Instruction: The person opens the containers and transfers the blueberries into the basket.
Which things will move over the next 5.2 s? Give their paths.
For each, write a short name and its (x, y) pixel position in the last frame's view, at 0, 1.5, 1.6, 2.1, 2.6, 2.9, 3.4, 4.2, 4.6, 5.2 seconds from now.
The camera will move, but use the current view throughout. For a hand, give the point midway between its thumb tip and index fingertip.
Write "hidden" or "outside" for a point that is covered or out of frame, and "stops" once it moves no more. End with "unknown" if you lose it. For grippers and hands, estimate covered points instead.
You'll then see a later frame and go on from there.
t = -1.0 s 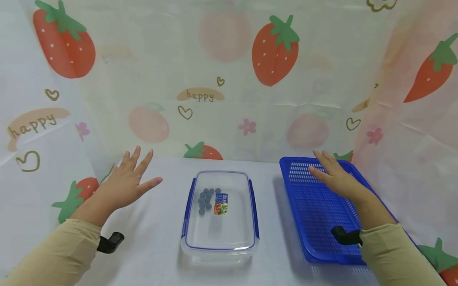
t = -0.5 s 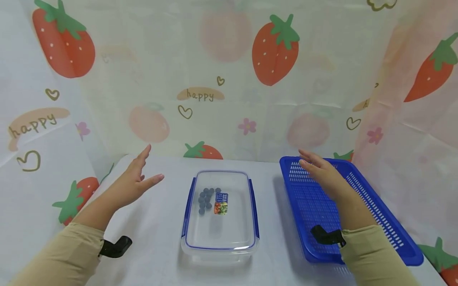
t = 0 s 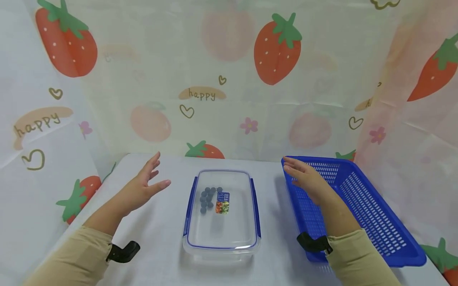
left hand: (167, 165) (185, 192) (186, 193) (190, 197) (186, 195) (187, 195) (186, 195) (186, 195) (185, 196) (182, 199)
right hand: (277, 161) (250, 193) (249, 193) (248, 192) stops

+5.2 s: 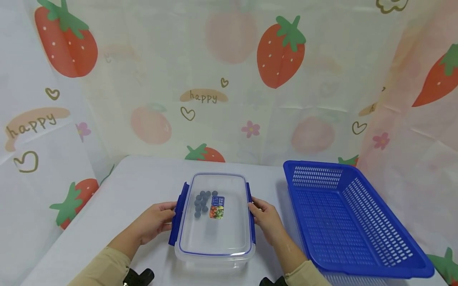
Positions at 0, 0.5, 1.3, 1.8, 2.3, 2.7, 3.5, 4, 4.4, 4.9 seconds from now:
left hand: (182, 204) (183, 204) (181, 196) (188, 202) (188, 203) (188, 203) (188, 203) (188, 205) (188, 207) (188, 210)

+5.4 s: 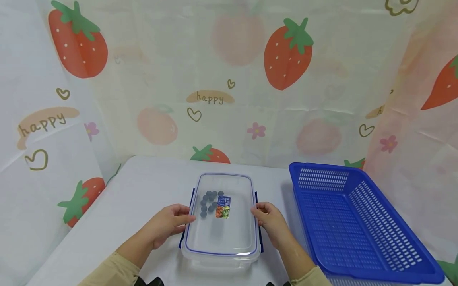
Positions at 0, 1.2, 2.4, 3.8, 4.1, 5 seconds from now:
clear plastic lid with blue seal and sticker: (223, 212) (223, 211) (229, 207) (231, 204) (234, 203) (191, 188)
clear plastic container with blue latches: (223, 221) (223, 220) (228, 219) (232, 220) stops
left hand: (195, 208) (194, 210) (198, 206) (202, 204) (204, 203) (162, 191)
right hand: (248, 203) (249, 202) (253, 200) (256, 194) (258, 195) (223, 186)

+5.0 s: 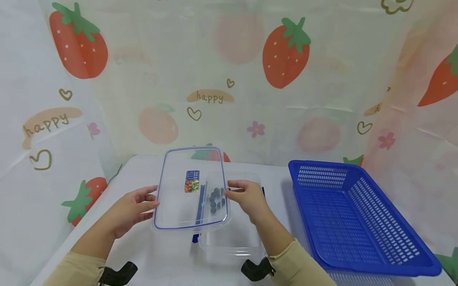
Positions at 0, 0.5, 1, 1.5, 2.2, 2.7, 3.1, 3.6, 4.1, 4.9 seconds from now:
clear plastic lid with blue seal and sticker: (192, 186) (158, 191) (135, 203) (128, 221) (140, 221) stops
left hand: (163, 190) (129, 197) (107, 212) (103, 227) (116, 224) (117, 225) (113, 219) (120, 199) (142, 183) (182, 182)
right hand: (224, 184) (192, 192) (168, 207) (159, 225) (168, 223) (171, 221) (165, 215) (165, 197) (200, 171) (260, 163)

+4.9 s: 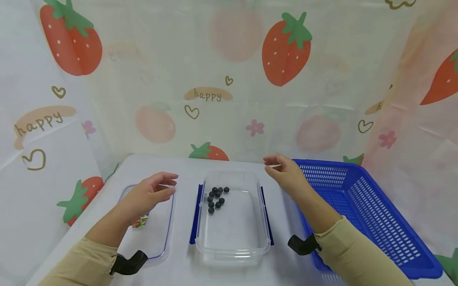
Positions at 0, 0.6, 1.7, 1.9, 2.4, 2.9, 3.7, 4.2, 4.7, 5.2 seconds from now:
left hand: (179, 182) (203, 201) (211, 218) (212, 219) unknown
right hand: (258, 163) (263, 167) (252, 161) (246, 160) (228, 166) (216, 176) (220, 193) (222, 199) (222, 200) (221, 192)

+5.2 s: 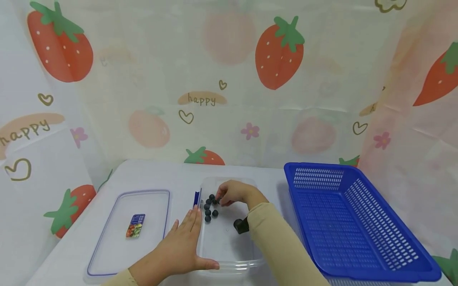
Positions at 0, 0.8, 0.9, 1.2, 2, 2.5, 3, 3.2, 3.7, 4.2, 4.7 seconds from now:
blueberry: (218, 201) (221, 181) (226, 180) (238, 171) (281, 160) (304, 168) (312, 178) (314, 182) (320, 192) (323, 198) (316, 205)
right hand: (217, 198) (220, 181) (224, 179) (236, 171) (275, 160) (296, 167) (304, 177) (307, 180) (312, 190) (314, 195) (316, 192)

